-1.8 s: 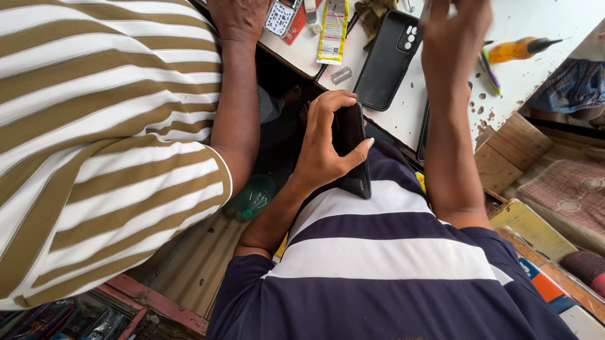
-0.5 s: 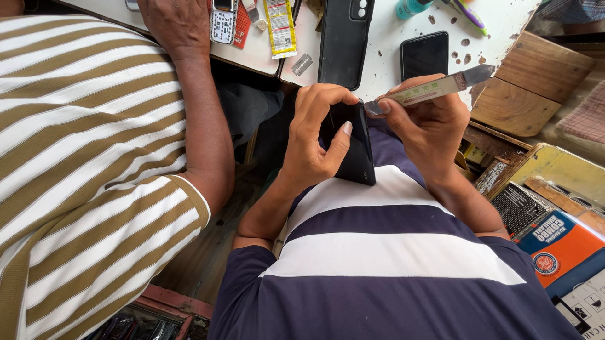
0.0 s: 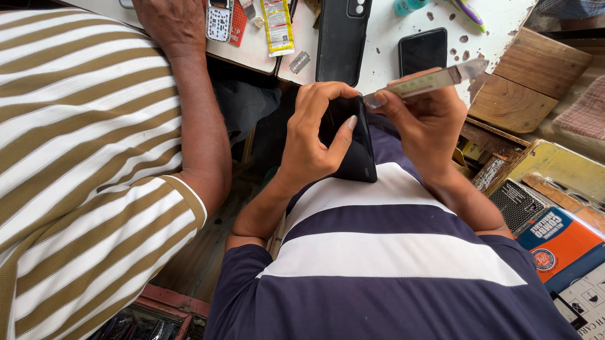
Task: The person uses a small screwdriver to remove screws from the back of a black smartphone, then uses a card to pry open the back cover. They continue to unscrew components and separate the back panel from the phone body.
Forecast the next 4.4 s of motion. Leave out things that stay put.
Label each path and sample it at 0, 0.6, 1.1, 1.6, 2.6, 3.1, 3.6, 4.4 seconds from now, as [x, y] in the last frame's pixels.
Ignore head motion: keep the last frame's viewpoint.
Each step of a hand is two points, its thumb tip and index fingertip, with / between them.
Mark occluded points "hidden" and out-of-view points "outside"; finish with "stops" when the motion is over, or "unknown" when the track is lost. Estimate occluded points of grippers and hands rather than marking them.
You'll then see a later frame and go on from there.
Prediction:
black Oppo smartphone: [353, 142] [354, 143] [355, 136] [358, 139] [358, 141] [358, 141] [357, 153] [348, 159]
flat metal pry tool: [425, 83] [420, 72] [413, 82] [429, 74] [423, 76] [413, 60] [416, 67] [397, 72]
left hand: [351, 122]/[350, 95] [361, 116]/[354, 95] [351, 100]/[354, 86] [354, 103]/[358, 90] [357, 106]/[362, 90] [356, 110]/[363, 93] [360, 117]/[362, 96] [352, 116]/[358, 97]
right hand: [382, 97]/[395, 86] [379, 93]/[387, 83] [368, 110]/[375, 103] [377, 96]/[384, 92] [375, 101]/[381, 95] [377, 99]/[376, 91] [378, 97]/[378, 90] [366, 102]/[365, 87]

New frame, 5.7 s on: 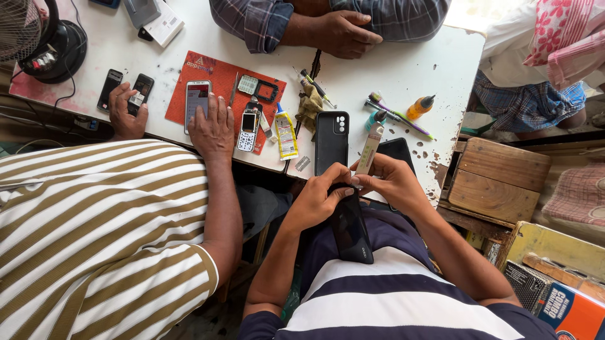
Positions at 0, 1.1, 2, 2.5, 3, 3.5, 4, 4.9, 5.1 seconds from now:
black Oppo smartphone: [350, 225] [353, 216] [352, 215] [351, 216] [364, 216] [401, 209] [415, 222] [415, 210] [397, 205]
flat metal pry tool: [369, 153] [372, 152] [377, 157] [376, 154] [368, 140] [360, 126] stops
black and gold card: hidden hidden hidden hidden hidden hidden hidden [491, 274] [476, 229]
left hand: [350, 189]/[346, 180] [343, 173]/[346, 178] [342, 171]/[349, 177] [348, 175]/[349, 177] [364, 185]/[359, 174] [413, 171]/[412, 164] [437, 184]/[438, 175] [433, 177]/[439, 165] [401, 168]/[409, 161]
right hand: [356, 178]/[352, 169] [358, 178]/[356, 169] [361, 178]/[359, 168] [359, 180]/[358, 168] [374, 167]/[383, 143] [468, 225]/[471, 216] [539, 320]/[551, 333] [510, 274]/[528, 270] [440, 253]/[448, 237]

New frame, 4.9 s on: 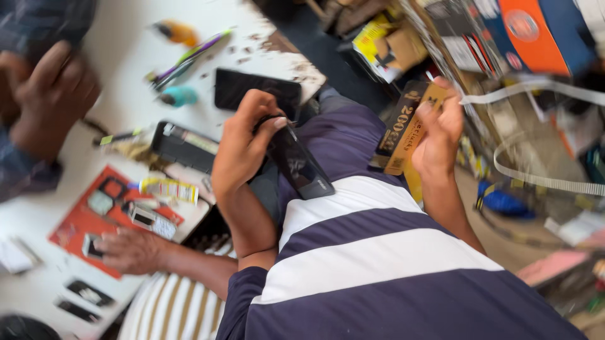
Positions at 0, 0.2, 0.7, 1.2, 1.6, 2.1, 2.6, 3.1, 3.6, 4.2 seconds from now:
black Oppo smartphone: [297, 159] [282, 169] [270, 177] [265, 175] [264, 175] [262, 173] [263, 173] [263, 173] [264, 175] [260, 178]
black and gold card: [414, 127] [369, 106] [240, 88] [225, 101] [222, 99] [222, 104] [230, 103] [232, 106] [227, 100] [219, 92]
left hand: [281, 121]/[272, 109] [256, 138]/[252, 129] [242, 160]/[235, 150] [237, 158]/[228, 151] [238, 156]/[229, 149] [241, 153]/[237, 144] [241, 151]/[236, 143] [239, 151]/[237, 145] [243, 153]/[240, 145] [245, 159]/[232, 145]
right hand: [424, 114]/[436, 93] [366, 152]/[361, 132] [256, 135]/[248, 116] [251, 142]/[243, 131] [250, 141]/[241, 134] [248, 145]/[240, 139] [250, 143]/[244, 136] [258, 146]/[251, 138] [250, 143]/[247, 136] [249, 143]/[245, 134]

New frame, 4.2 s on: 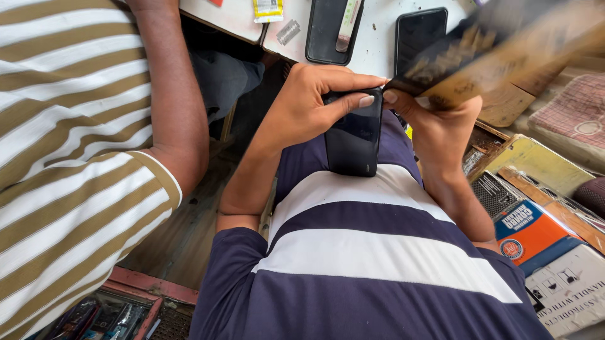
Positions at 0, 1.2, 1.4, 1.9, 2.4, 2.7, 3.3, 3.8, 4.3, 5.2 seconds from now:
black Oppo smartphone: [354, 133] [346, 134] [346, 135] [343, 134] [343, 133] [343, 134] [314, 128] [307, 125] [326, 122] hidden
black and gold card: [492, 49] [474, 32] [489, 60] [489, 46] [485, 48] [475, 47] [368, 7] stops
teal squeeze bottle: outside outside outside outside outside outside outside [444, 2] [449, 67] [402, 72]
left hand: [367, 101]/[381, 77] [367, 100]/[376, 78] [364, 100]/[373, 80] [363, 99]/[372, 83] [362, 98]/[371, 82] [359, 96]/[369, 80] [293, 82]/[297, 72] [284, 74]/[293, 68] [318, 70]/[327, 61] unknown
right hand: [388, 96]/[398, 85] [393, 91]/[400, 80] [395, 91]/[401, 81] [390, 98]/[397, 86] [386, 100]/[394, 87] [384, 96]/[390, 82] [418, 0]/outside [447, 15]/outside [469, 82]/[476, 33] [409, 87]/[434, 37]

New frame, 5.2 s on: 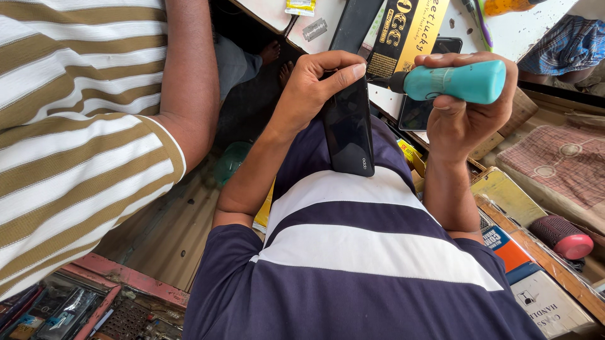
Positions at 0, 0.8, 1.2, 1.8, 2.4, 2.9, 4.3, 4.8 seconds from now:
black Oppo smartphone: hidden [347, 122] [347, 123] [349, 123] [341, 125] [340, 120] [353, 133] [350, 136]
black and gold card: [408, 30] [408, 30] [408, 30] [408, 30] [408, 30] [408, 30] [550, 41] [548, 38]
teal squeeze bottle: [451, 82] [451, 85] [539, 57] [492, 99] [462, 93] [484, 92] stops
right hand: [444, 100]/[470, 63] [446, 103]/[469, 64] [555, 85]/[559, 43] [472, 104]/[516, 93] [440, 88]/[476, 85] [465, 119]/[491, 116] [376, 91]/[376, 81] [377, 97]/[378, 86]

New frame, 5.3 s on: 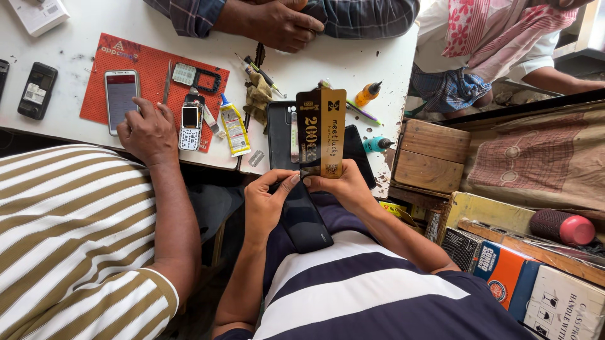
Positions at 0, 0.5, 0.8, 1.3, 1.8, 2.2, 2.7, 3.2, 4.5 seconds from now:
black and gold card: [320, 133] [323, 134] [319, 133] [323, 130] [314, 134] [330, 130] [332, 134] [314, 134] [303, 136]
teal squeeze bottle: [376, 144] [376, 144] [376, 144] [376, 144] [376, 144] [376, 144] [376, 144] [376, 144] [367, 159]
left hand: [297, 177]/[296, 172] [294, 176]/[294, 171] [293, 172]/[293, 167] [294, 171]/[294, 165] [294, 171]/[293, 167] [298, 171]/[297, 166] [299, 172]/[298, 167] [295, 170]/[296, 166] [285, 169]/[288, 164]
right hand: [310, 180]/[306, 173] [310, 179]/[306, 173] [306, 178]/[302, 171] [309, 176]/[303, 165] [308, 178]/[303, 170] [317, 178]/[314, 170] [318, 182]/[316, 171] [338, 162]/[325, 156] [377, 170]/[376, 143]

